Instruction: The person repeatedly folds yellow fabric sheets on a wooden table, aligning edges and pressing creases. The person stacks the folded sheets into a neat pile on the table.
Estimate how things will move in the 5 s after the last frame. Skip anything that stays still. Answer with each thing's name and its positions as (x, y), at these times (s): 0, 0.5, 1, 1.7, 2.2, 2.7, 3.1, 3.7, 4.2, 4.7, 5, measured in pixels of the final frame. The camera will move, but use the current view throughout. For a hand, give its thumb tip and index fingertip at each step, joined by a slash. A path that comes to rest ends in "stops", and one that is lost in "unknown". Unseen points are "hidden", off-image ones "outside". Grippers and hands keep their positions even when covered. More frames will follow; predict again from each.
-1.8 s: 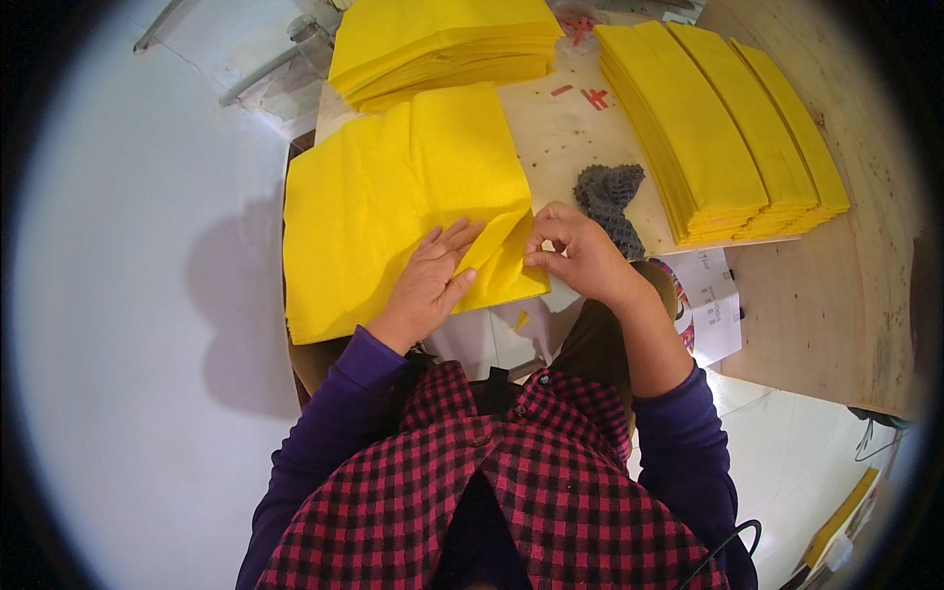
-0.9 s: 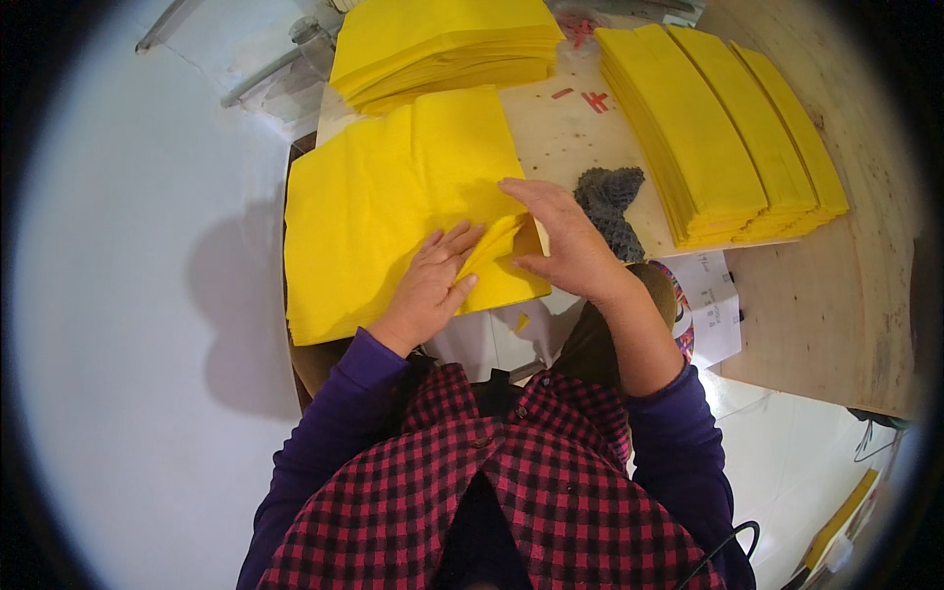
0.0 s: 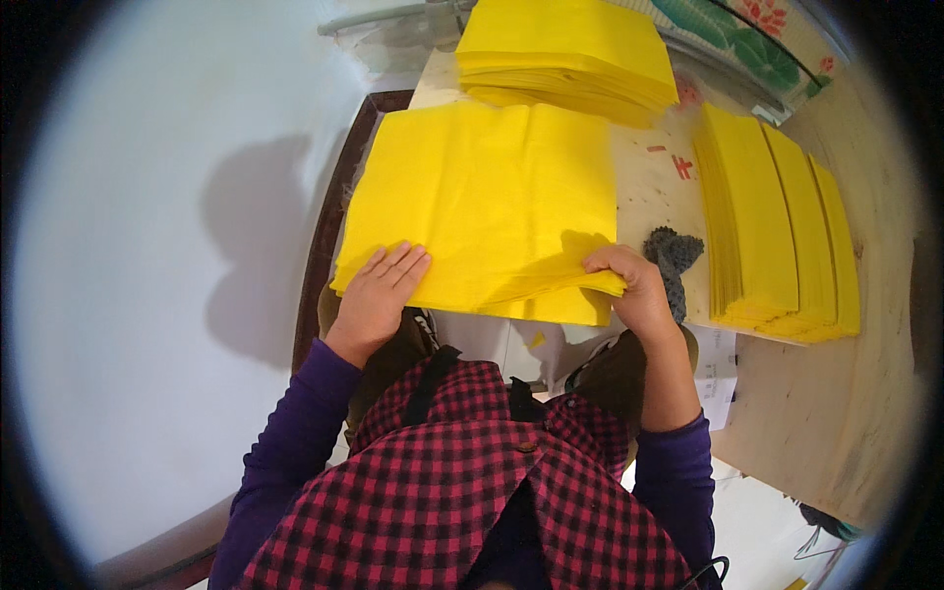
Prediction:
left hand: (401, 287)/(426, 256) (360, 280)/(377, 247) (369, 260)/(360, 212) (377, 253)/(371, 200) (379, 250)/(382, 198) (375, 236)/(380, 192) (369, 258)/(380, 242) (364, 223)/(370, 212) (349, 201)/(365, 198) (356, 201)/(362, 206) (346, 208)/(359, 208)
right hand: (595, 290)/(592, 266) (604, 287)/(598, 271) (609, 291)/(599, 270) (603, 298)/(613, 239) (610, 303)/(605, 249) (609, 301)/(604, 252) (597, 295)/(597, 271) (621, 247)/(623, 237) (618, 235)/(616, 230) (612, 231)/(611, 229) (610, 240)/(609, 238)

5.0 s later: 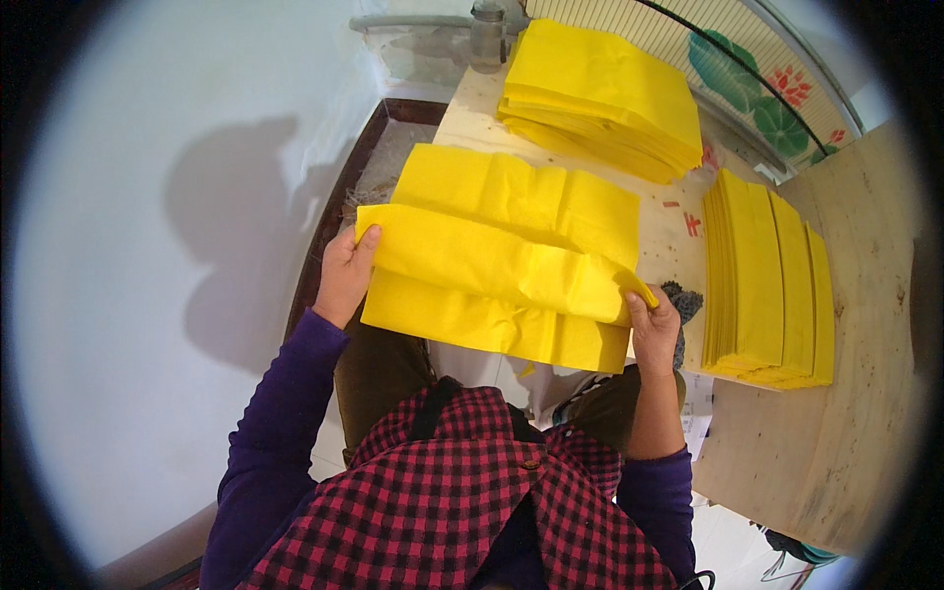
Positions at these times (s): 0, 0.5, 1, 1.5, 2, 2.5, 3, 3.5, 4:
left hand: (375, 227)/(385, 228) (365, 230)/(376, 239) (374, 237)/(366, 253) (381, 254)/(364, 268) (387, 255)/(364, 269) (392, 255)/(371, 262) (392, 254)/(373, 262) (392, 255)/(375, 261) (524, 324)/(531, 282)
right hand: (628, 293)/(626, 290) (630, 290)/(631, 287) (624, 295)/(626, 292) (617, 304)/(624, 299) (615, 301)/(621, 296) (622, 298)/(638, 288) (433, 335)/(446, 269) (554, 314)/(593, 274) unknown

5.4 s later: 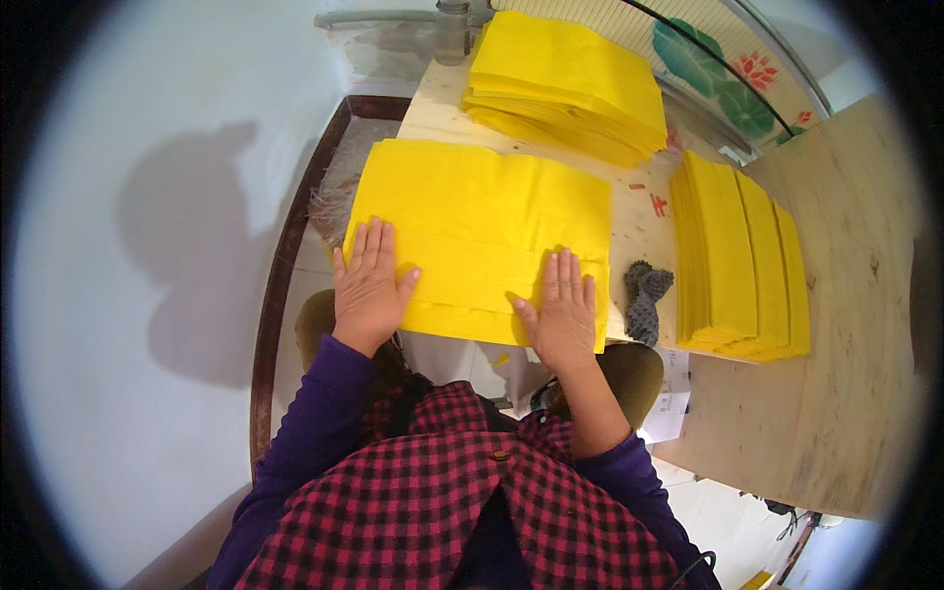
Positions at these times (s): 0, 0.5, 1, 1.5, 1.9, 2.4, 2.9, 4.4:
left hand: (410, 270)/(384, 223) (351, 255)/(332, 217) (372, 301)/(393, 295) (366, 293)/(385, 287) (329, 262)/(347, 257) (352, 208)/(363, 207) (370, 210)/(377, 202) (375, 186)/(380, 175)
right hand: (523, 298)/(563, 256) (572, 301)/(608, 269) (594, 333)/(574, 323) (614, 314)/(595, 320) (601, 303)/(600, 318) (595, 268)/(597, 284) (596, 269)/(597, 281) (590, 220)/(591, 211)

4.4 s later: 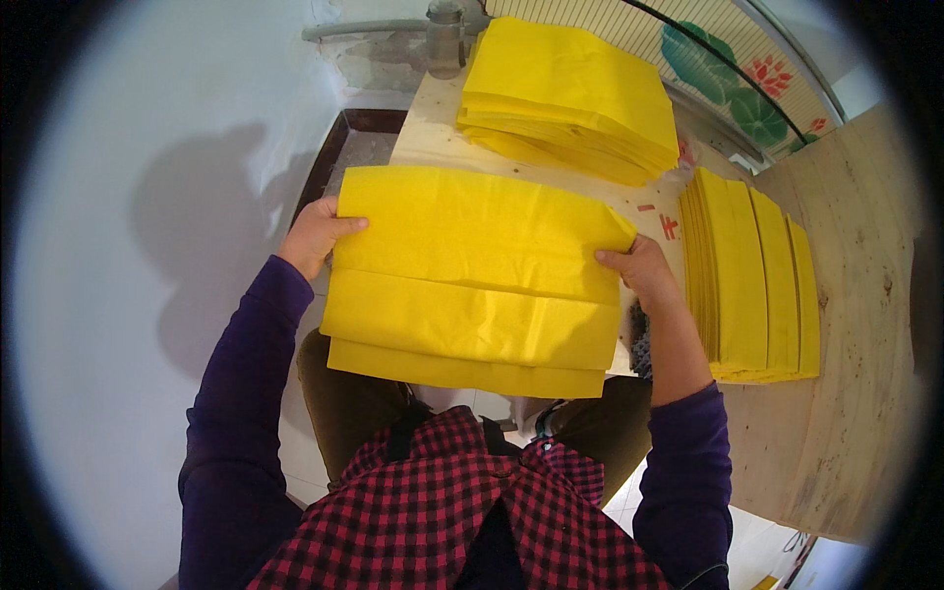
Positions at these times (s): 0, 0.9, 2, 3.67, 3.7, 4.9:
bunch of yellow fabric sheets: (478, 265) (477, 268) (470, 294) (463, 295) (464, 295) (452, 304)
left hand: (366, 220)/(372, 206) (357, 213)/(363, 201) (347, 268)/(348, 260) (332, 265)/(336, 258) (332, 267)/(336, 261) (349, 282)/(347, 270)
right hand: (596, 251)/(597, 239) (608, 241)/(609, 230) (605, 299)/(604, 286) (613, 274)/(614, 262) (614, 277)/(614, 266) (482, 313)/(501, 261)

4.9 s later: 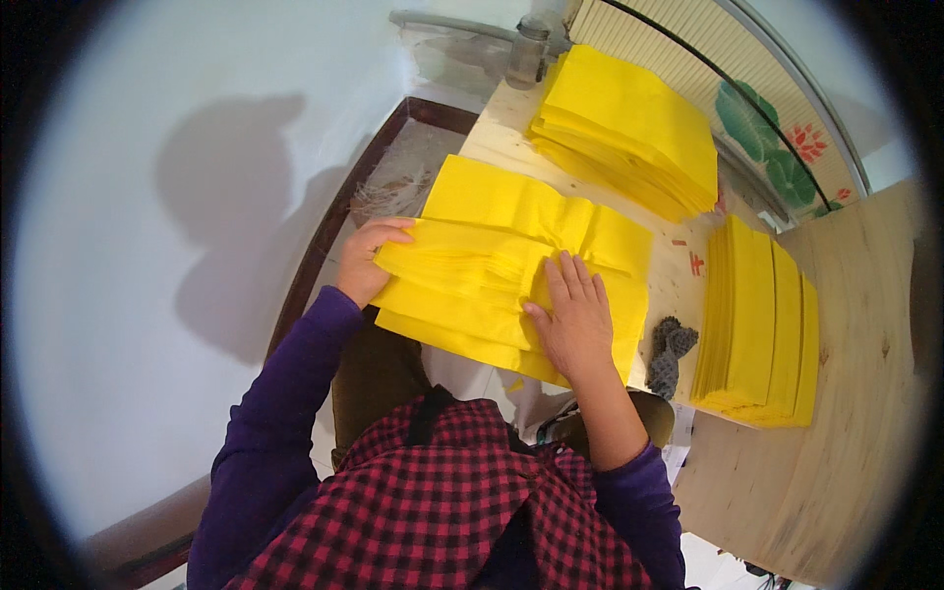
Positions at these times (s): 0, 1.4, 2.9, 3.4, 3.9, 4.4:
left hand: (406, 251)/(408, 239) (521, 289)/(513, 249) (510, 292)/(517, 257) (501, 296)/(514, 258) (437, 262)/(413, 227) (537, 285)/(531, 234)
right hand: (528, 303)/(553, 260) (534, 315)/(557, 273) (581, 313)/(628, 290) (492, 285)/(539, 245) unknown

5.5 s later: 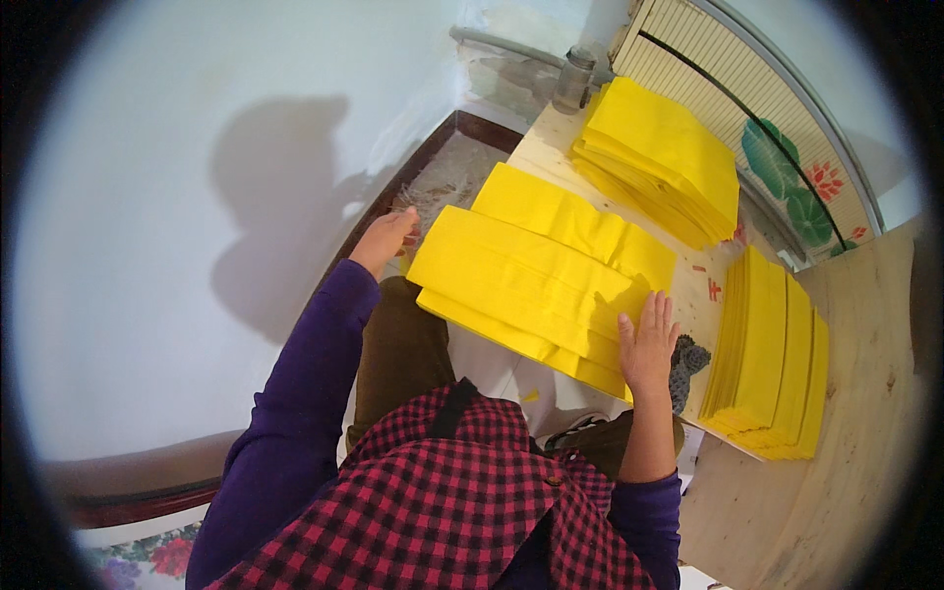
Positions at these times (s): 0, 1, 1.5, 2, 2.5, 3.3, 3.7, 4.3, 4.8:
bunch of yellow fabric sheets: (531, 289) (519, 253) (617, 315) (744, 331) (745, 336) (735, 346) (761, 349) stops
left hand: (413, 208)/(418, 223) (440, 186)/(448, 174) (584, 156)/(590, 150) (772, 211)/(764, 208) (778, 255)/(773, 252) (769, 251)/(768, 240) (783, 229)/(788, 216) (522, 246)/(538, 217) (422, 268)/(431, 245)
right hand: (623, 318)/(654, 296) (606, 291)/(607, 272) (676, 408)/(677, 400) (750, 429)/(763, 418) (755, 418)/(764, 411) (754, 420)/(763, 417) (761, 442)/(769, 438) (659, 367)/(667, 357) (679, 375)/(683, 370)

